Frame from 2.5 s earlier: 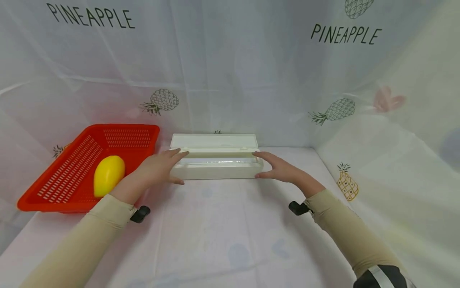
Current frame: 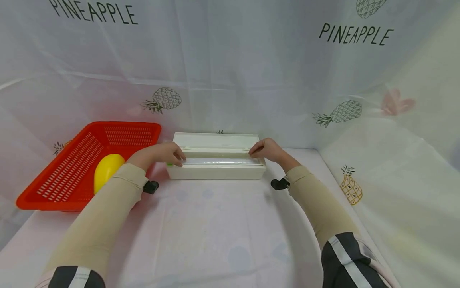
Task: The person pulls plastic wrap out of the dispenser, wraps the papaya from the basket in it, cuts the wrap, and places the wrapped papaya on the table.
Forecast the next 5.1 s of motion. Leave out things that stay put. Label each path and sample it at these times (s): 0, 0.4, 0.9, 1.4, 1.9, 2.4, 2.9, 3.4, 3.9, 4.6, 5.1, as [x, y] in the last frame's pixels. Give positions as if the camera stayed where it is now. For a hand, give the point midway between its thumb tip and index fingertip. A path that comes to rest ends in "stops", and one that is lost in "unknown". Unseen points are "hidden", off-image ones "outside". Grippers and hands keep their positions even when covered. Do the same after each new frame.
clear plastic wrap sheet: [218, 161] [218, 159] [218, 156] [218, 154] [219, 150] [220, 146] [220, 140] [222, 132] [222, 127] [223, 131] [222, 140]
left hand: [182, 164] [182, 157] [182, 151] [181, 147] [180, 139] [180, 131] [180, 122] [180, 112] [178, 100] [172, 104] [167, 121]
right hand: [251, 156] [254, 153] [257, 149] [260, 147] [262, 138] [264, 134] [268, 123] [270, 115] [272, 103] [280, 105] [288, 121]

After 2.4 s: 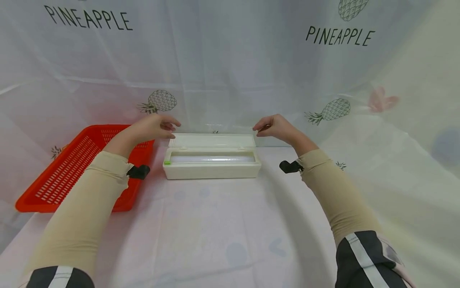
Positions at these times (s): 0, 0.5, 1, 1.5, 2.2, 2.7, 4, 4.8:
clear plastic wrap sheet: [214, 145] [214, 139] [216, 132] [215, 127] [216, 130] [215, 138] [212, 180] [212, 206]
left hand: [176, 132] [175, 122] [175, 113] [172, 102] [167, 105] [162, 122] [143, 217] [156, 255]
right hand: [257, 132] [260, 122] [261, 114] [263, 103] [270, 104] [277, 119] [287, 195] [271, 234]

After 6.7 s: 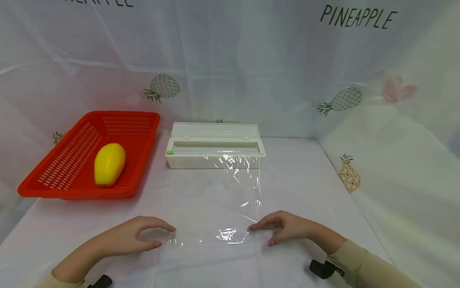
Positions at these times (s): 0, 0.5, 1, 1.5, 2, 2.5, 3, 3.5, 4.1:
yellow papaya: [109, 165] [109, 165] [109, 165] [109, 165] [107, 165] [112, 156] [131, 135] [175, 146] [210, 161]
left hand: [166, 241] [141, 186] [125, 147] [118, 149] [118, 158] [121, 151] [139, 129] [181, 143] [212, 155]
right hand: [263, 240] [254, 208] [242, 184] [225, 183] [220, 184] [215, 182] [210, 177] [213, 178] [221, 177]

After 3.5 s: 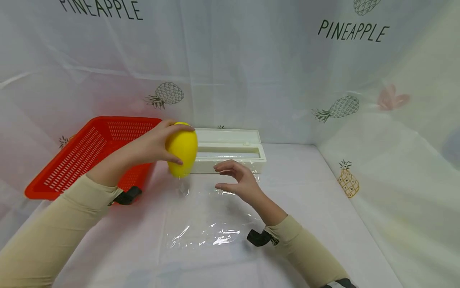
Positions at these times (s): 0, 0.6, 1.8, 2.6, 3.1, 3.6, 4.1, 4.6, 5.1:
yellow papaya: [183, 150] [214, 164] [219, 187] stops
left hand: [186, 147] [215, 158] [206, 189] [205, 189] [197, 189] [193, 230] [180, 257] [172, 254] [171, 254]
right hand: [216, 181] [223, 180] [236, 190] [236, 191] [244, 190] [256, 218] [262, 242] stops

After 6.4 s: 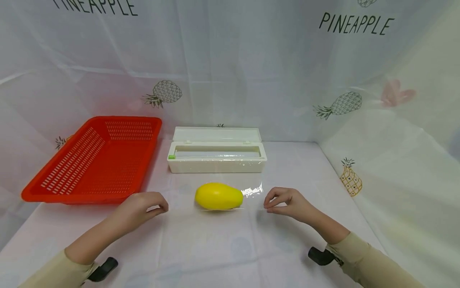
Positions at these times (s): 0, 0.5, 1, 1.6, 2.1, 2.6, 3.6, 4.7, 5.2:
yellow papaya: [219, 196] [218, 194] [218, 190] [219, 187] [219, 184] stops
clear plastic wrap sheet: [217, 193] [217, 186] [219, 182] [220, 180] stops
left hand: [164, 217] [168, 198] [176, 183] [187, 172] [188, 174] [190, 183] [206, 179] [216, 184] [217, 185]
right hand: [269, 214] [267, 197] [265, 187] [261, 177] [258, 178] [255, 189] [246, 180] [219, 179] [222, 179]

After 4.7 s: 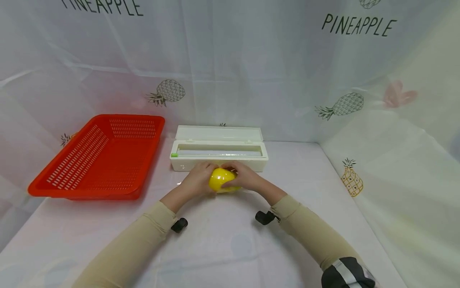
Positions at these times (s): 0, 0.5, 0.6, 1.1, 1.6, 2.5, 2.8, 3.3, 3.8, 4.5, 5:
yellow papaya: [221, 180] [223, 181] [222, 182] [221, 179] [221, 176] [221, 171] [221, 171] [220, 172] [221, 174] [219, 175] [217, 174]
left hand: [217, 183] [218, 183] [219, 183] [219, 181] [217, 180] [215, 173] [215, 173] [214, 173] [215, 175] [214, 176] [210, 171]

